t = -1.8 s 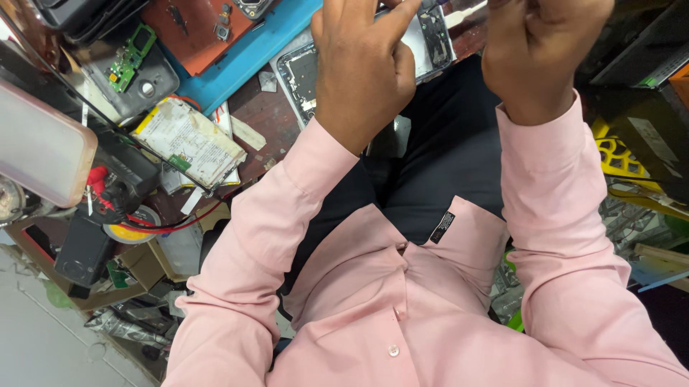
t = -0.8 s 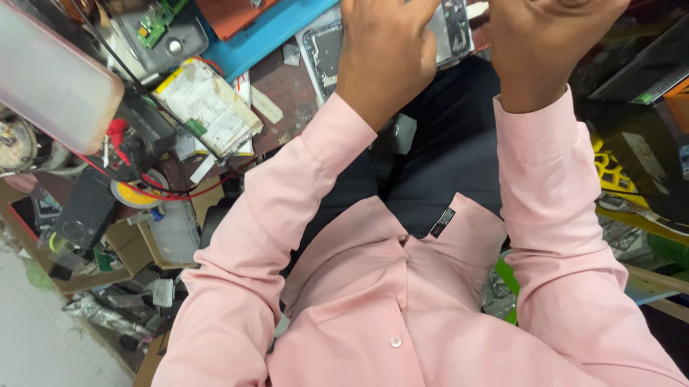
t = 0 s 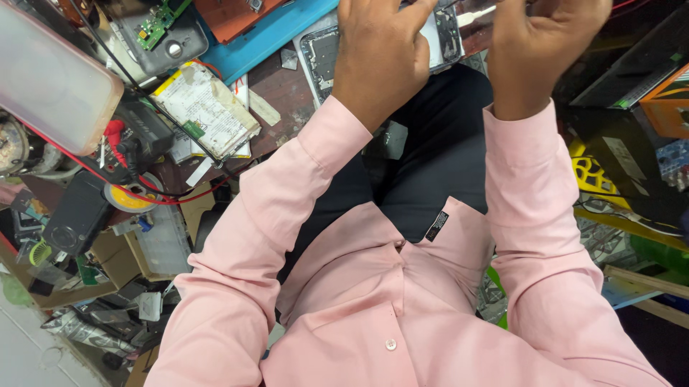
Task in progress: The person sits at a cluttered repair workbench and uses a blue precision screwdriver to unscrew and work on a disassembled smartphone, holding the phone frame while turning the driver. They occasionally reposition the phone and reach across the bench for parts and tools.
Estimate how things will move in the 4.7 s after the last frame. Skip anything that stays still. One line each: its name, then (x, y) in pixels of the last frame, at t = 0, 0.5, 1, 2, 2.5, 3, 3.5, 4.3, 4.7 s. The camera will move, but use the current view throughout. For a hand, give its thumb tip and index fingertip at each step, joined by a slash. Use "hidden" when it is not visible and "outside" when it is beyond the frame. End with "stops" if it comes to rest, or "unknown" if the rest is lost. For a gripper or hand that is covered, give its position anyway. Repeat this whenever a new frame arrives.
blue precision screwdriver: hidden hidden hidden (524, 20) (514, 32) (517, 29) (537, 21) (371, 30) outside
left hand: (411, 35)/outside (425, 27)/(423, 3) (427, 25)/(421, 9) (426, 25)/(420, 18) (428, 23)/(422, 18) unknown
right hand: outside outside/(543, 3) outside (525, 20)/outside (504, 30)/outside (511, 35)/outside (578, 9)/(557, 13) (366, 37)/(415, 60) outside/(355, 13)

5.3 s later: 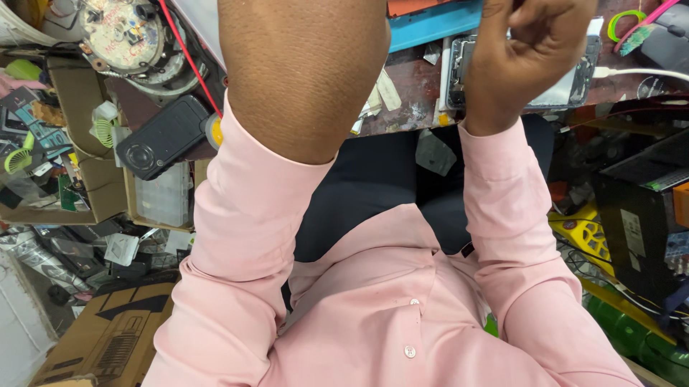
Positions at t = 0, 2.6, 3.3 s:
blue precision screwdriver: hidden (632, 73) (636, 119)
left hand: (344, 15)/(358, 20) (505, 41)/(512, 40) (541, 92)/(537, 90)
right hand: outside/(527, 17) (640, 81)/outside (629, 118)/outside

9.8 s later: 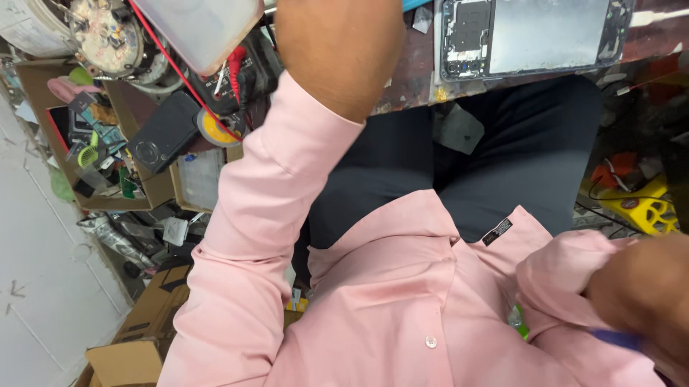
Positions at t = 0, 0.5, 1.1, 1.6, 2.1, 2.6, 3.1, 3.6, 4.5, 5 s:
blue precision screwdriver: (619, 339) hidden hidden hidden hidden hidden hidden hidden (629, 112) outside
right hand: (593, 301)/(613, 309) (423, 178)/(408, 179) (379, 181)/(355, 183) (377, 180)/(355, 181) (377, 179)/(355, 180) (371, 193)/(355, 185) (361, 197)/(344, 186) (332, 184)/(318, 179) (601, 120)/(625, 113) outside

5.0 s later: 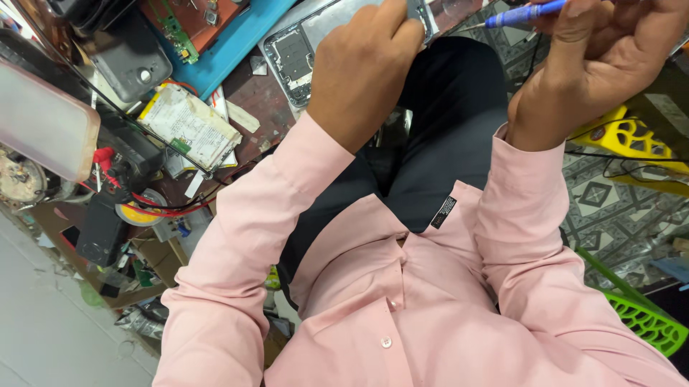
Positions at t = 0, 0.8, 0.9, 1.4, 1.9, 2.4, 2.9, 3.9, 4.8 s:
blue precision screwdriver: (536, 11) (505, 16) (497, 19) (486, 23) (482, 22) (488, 22) (544, 7) (496, 24) (451, 25)
left hand: (413, 43)/(402, 43) (411, 39)/(414, 38) (410, 40)/(420, 36) (421, 51)/(422, 32) (418, 31)/(415, 23) (426, 31)/(425, 34) (420, 50)/(415, 52) (418, 49)/(420, 35) (422, 52)/(407, 30)
right hand: outside (563, 2)/outside (558, 5)/outside (545, 8)/outside (539, 7)/outside (544, 5)/outside outside (476, 16)/outside (447, 5)/outside

